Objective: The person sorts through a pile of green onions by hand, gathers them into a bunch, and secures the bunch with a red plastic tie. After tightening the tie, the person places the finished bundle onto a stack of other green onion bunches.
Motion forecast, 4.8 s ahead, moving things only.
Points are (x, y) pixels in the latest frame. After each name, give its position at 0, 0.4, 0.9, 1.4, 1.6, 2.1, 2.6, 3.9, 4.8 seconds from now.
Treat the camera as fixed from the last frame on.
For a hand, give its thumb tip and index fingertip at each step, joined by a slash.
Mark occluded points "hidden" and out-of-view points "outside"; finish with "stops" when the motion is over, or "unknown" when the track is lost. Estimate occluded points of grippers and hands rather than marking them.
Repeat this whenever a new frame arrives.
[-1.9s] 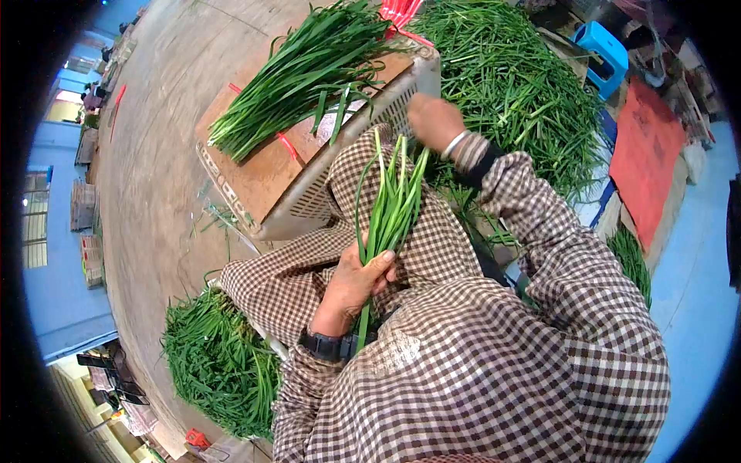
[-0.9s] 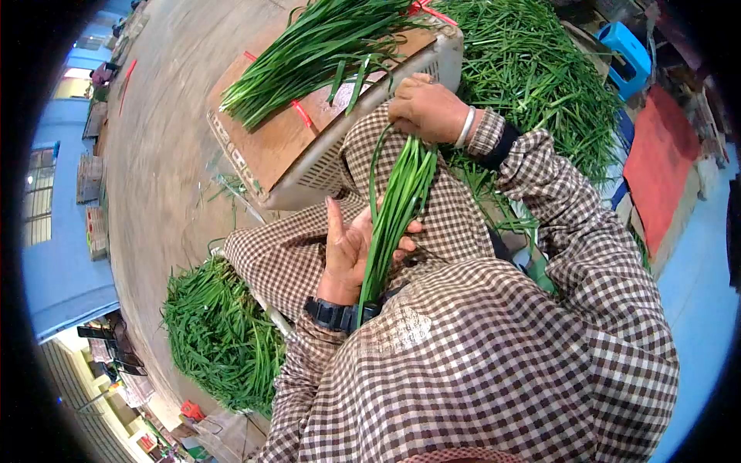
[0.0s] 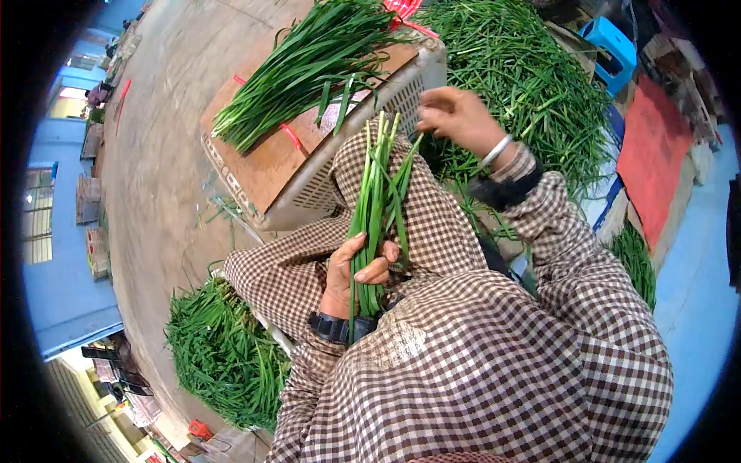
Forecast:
small handful of green onions: (370, 214) (368, 204) (364, 216) (369, 215) (370, 213) (374, 213) (377, 212) (400, 207) (390, 209)
left hand: (359, 230)/(388, 227) (367, 228)/(389, 221) (349, 221)/(375, 207) (360, 226)/(379, 206) (364, 226)/(383, 208) (369, 232)/(385, 215) (381, 222)/(390, 207) (363, 251)/(384, 214) (370, 245)/(377, 210)
right hand: (422, 108)/(422, 101) (361, 129)/(356, 128) (410, 137)/(407, 138) (460, 97)/(461, 106) (469, 80)/(478, 76) (386, 133)/(380, 133) (417, 112)/(425, 94) (443, 152)/(434, 149) (460, 155)/(451, 155)

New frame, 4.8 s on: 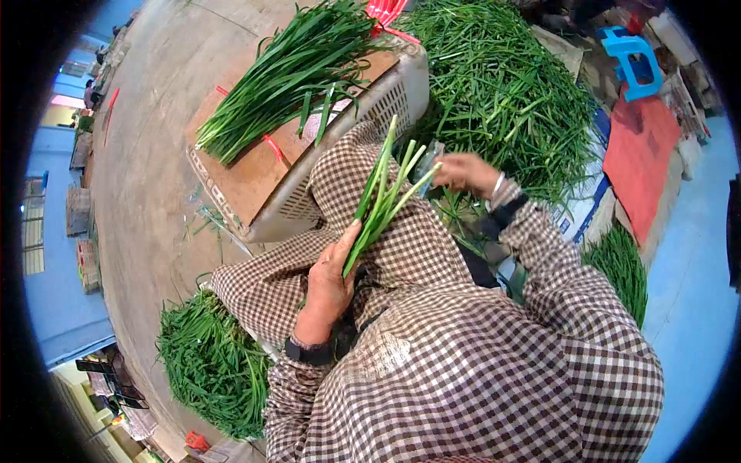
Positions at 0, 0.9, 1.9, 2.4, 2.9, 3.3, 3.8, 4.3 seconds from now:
small handful of green onions: (372, 220) (347, 105) (231, 39) (265, 91) (259, 87) (205, 49) (234, 88) hidden
left hand: (353, 257)/(358, 222) (349, 199)/(304, 141) (231, 134)/(219, 124) (231, 152)/(226, 143) (201, 123)/(215, 104) (247, 132)/(208, 83) (228, 119)/(216, 92) (245, 127)/(204, 76)
right hand: (441, 162)/(433, 162) (320, 45)/(319, 56) (216, 100)/(223, 89) (247, 121)/(246, 114) (296, 81)/(279, 72) (218, 40)/(216, 34) (244, 79)/(239, 78) (240, 79)/(239, 79)

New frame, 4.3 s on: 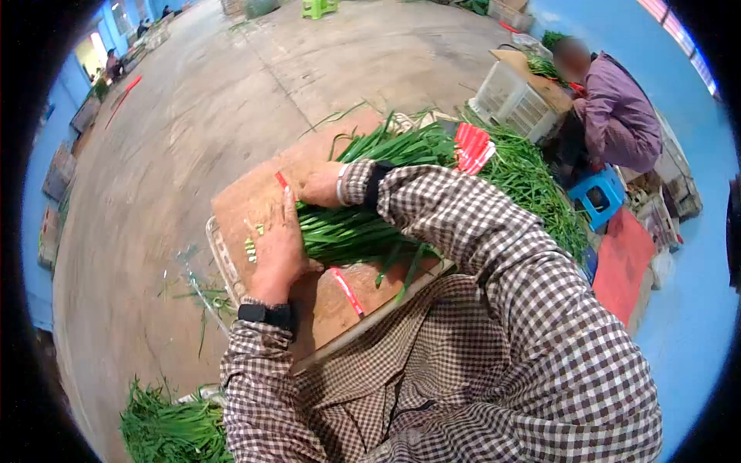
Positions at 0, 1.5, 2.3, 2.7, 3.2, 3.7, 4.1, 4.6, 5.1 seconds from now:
bundle of red plastic ties: hidden outside outside outside outside outside outside outside (536, 290)
left hand: (312, 259)/(285, 183) outside outside outside outside outside outside outside (501, 348)/(496, 345)
right hand: (313, 200)/(308, 196) (342, 277)/(302, 241) (357, 173)/(324, 144) (345, 161)/(317, 133) (361, 155)/(343, 128) (337, 195)/(327, 185) (328, 282)/(316, 271) (411, 436)/(377, 411) (528, 304)/(498, 292)

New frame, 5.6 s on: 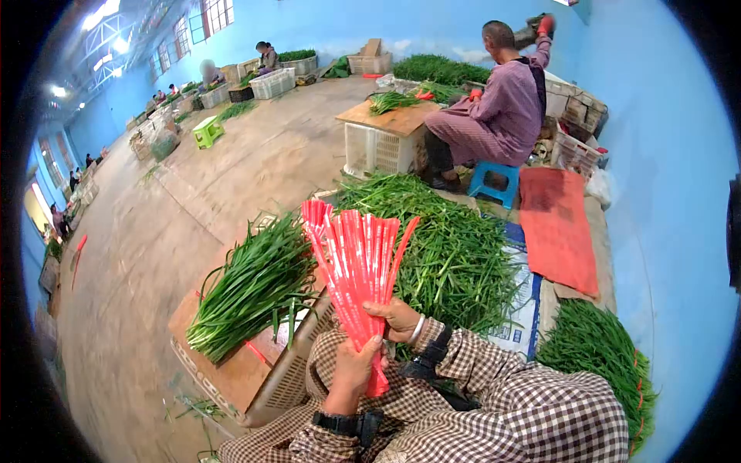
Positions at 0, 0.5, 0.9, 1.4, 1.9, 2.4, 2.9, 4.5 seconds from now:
large bunch of green onions: (249, 285) (249, 285) (249, 285) (249, 285) (249, 285) (249, 285) (249, 285) (241, 301)
bundle of red plastic ties: (362, 292) (362, 297) (374, 295) (387, 294) (419, 275) (419, 212) (416, 227) (416, 227)
left hand: (377, 333)/(379, 338) (379, 335)/(380, 338) (386, 330)/(388, 332) (393, 322)/(396, 327) (371, 317)/(371, 315) (366, 318)/(366, 316) (329, 334)/(330, 330) (194, 310)/(192, 311)
right hand: (364, 302)/(351, 293) (367, 301)/(351, 298) (380, 297)/(357, 299) (375, 302)/(366, 297) (408, 273)/(405, 272) (423, 216)/(423, 222) (436, 285)/(438, 292) (233, 357)/(231, 354)

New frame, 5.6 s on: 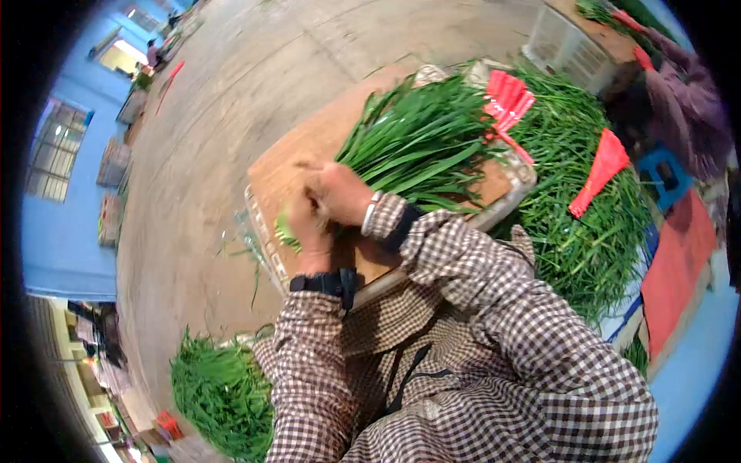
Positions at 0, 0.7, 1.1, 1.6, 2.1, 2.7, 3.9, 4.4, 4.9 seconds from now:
large bunch of green onions: (399, 156) (383, 166) (369, 172) (370, 169) (377, 164) (376, 165) (386, 157) stops
single red plastic tie: hidden (338, 224) (343, 222) (341, 215) (344, 213) (344, 210) hidden hidden hidden
left hand: (331, 186)/(318, 187) (302, 190)/(304, 187) (312, 209)/(312, 202) (310, 194)/(318, 195) (323, 190)/(323, 188) (323, 186)/(324, 188) (309, 186)/(312, 182) (308, 192)/(309, 194) (311, 196)/(312, 193)
right hand: (313, 193)/(311, 189) (322, 197)/(322, 194) (323, 194)/(322, 193) (316, 188)/(316, 186) (316, 186)/(316, 183) (311, 178)/(308, 176) (324, 206)/(311, 194) (320, 203)/(311, 195) (327, 209)/(326, 197)

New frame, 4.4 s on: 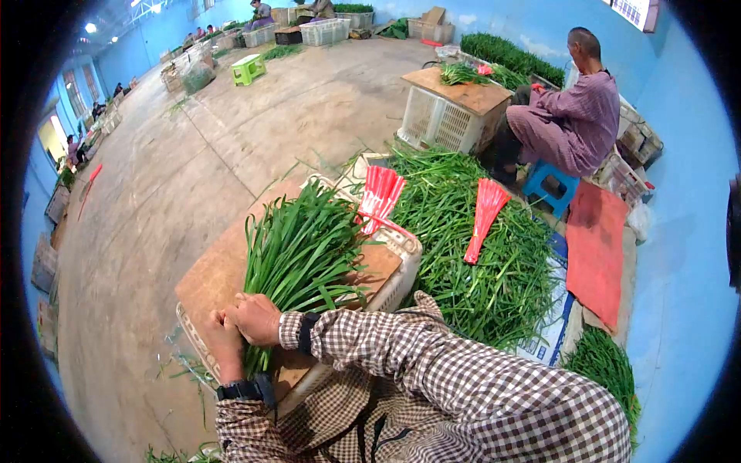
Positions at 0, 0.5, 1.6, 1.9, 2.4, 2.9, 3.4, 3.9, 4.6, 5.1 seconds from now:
large bunch of green onions: (287, 269) (288, 270) (294, 273) (295, 275) (274, 289) (276, 298) (282, 294) (285, 292) (290, 292) (289, 275)
single red plastic tie: hidden hidden (267, 333) (262, 334) (254, 335) (246, 336) (269, 337) (271, 334) (285, 344) (274, 330)
left hand: (229, 312)/(229, 313) (232, 315)/(232, 312) (241, 332)/(241, 330) (295, 326)/(271, 319) (294, 338)/(280, 327) (272, 336)/(267, 326) (256, 328)/(248, 322) (260, 327)/(253, 327) (280, 340)/(270, 335) (293, 345)/(277, 332)
right hand: (240, 320)/(232, 314) (248, 325)/(244, 314) (256, 303)/(263, 305) (256, 323)/(255, 317) (247, 327)/(245, 325) (274, 333)/(270, 318) (271, 322)/(269, 314) (275, 323)/(272, 317) (252, 337)/(244, 333) (257, 317)/(242, 299)

